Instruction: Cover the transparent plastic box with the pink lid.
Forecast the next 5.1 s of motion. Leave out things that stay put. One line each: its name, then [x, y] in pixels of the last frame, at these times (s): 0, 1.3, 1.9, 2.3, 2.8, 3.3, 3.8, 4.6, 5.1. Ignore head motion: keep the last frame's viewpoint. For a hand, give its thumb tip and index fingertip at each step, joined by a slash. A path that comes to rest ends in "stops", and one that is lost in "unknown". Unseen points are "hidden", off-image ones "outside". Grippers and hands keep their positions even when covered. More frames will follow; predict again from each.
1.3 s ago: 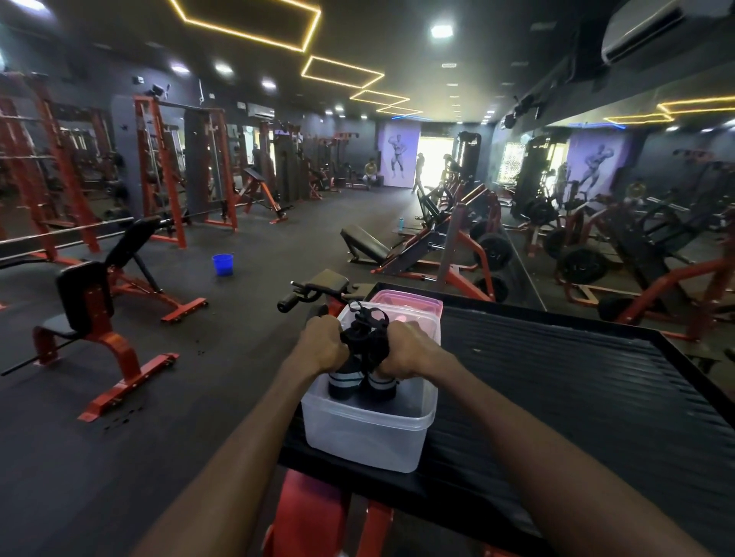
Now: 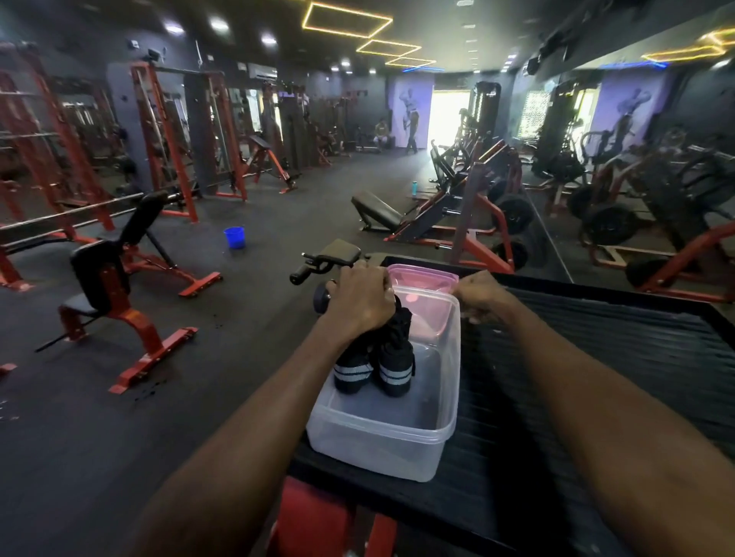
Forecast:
pink plastic lid: [423, 294] [464, 240] [423, 309] [397, 335] [383, 351] stops
left hand: [388, 288]/[387, 289] [439, 199]/[452, 220] [376, 281]/[388, 280] [348, 291]/[355, 304] [339, 309]/[335, 313] [348, 278]/[351, 291] [353, 282]/[352, 289] stops
right hand: [451, 301]/[456, 305] [458, 208]/[465, 205] [460, 275]/[476, 270] [437, 309]/[452, 311] [409, 319]/[452, 295] [410, 303]/[448, 283] [410, 303]/[446, 280] [440, 286]/[458, 295] [438, 279]/[453, 292]

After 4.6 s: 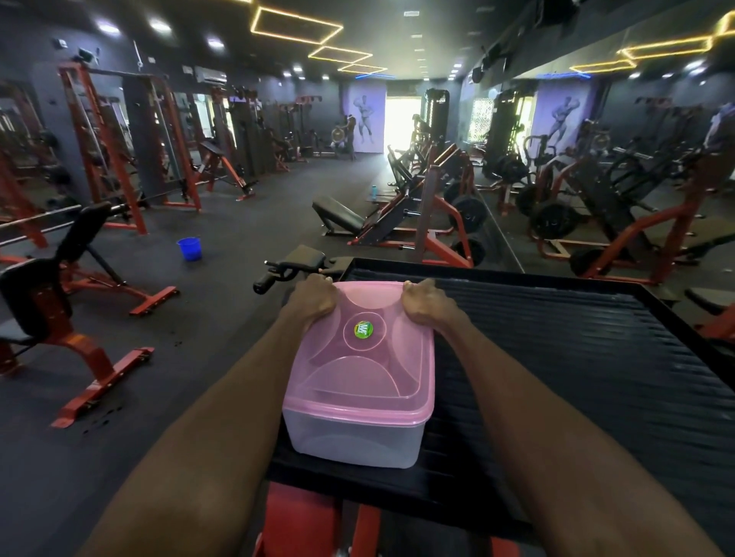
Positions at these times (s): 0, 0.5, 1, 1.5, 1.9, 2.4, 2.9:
pink plastic lid: [362, 348] [362, 348] [362, 349] [360, 349] [429, 323] [526, 313] [522, 320]
transparent plastic box: [356, 408] [356, 408] [356, 408] [354, 415] [430, 388] [536, 371] [534, 377]
left hand: [328, 285]/[322, 290] [326, 286]/[324, 290] [325, 287]/[323, 293] [309, 309]/[297, 323] [373, 293]/[368, 299] [472, 287]/[456, 300] [470, 296]/[459, 313]
right hand: [409, 282]/[425, 290] [406, 275]/[420, 288] [416, 284]/[416, 302] [400, 325]/[419, 333] [475, 301]/[486, 311] [568, 294]/[576, 306] [558, 303]/[562, 314]

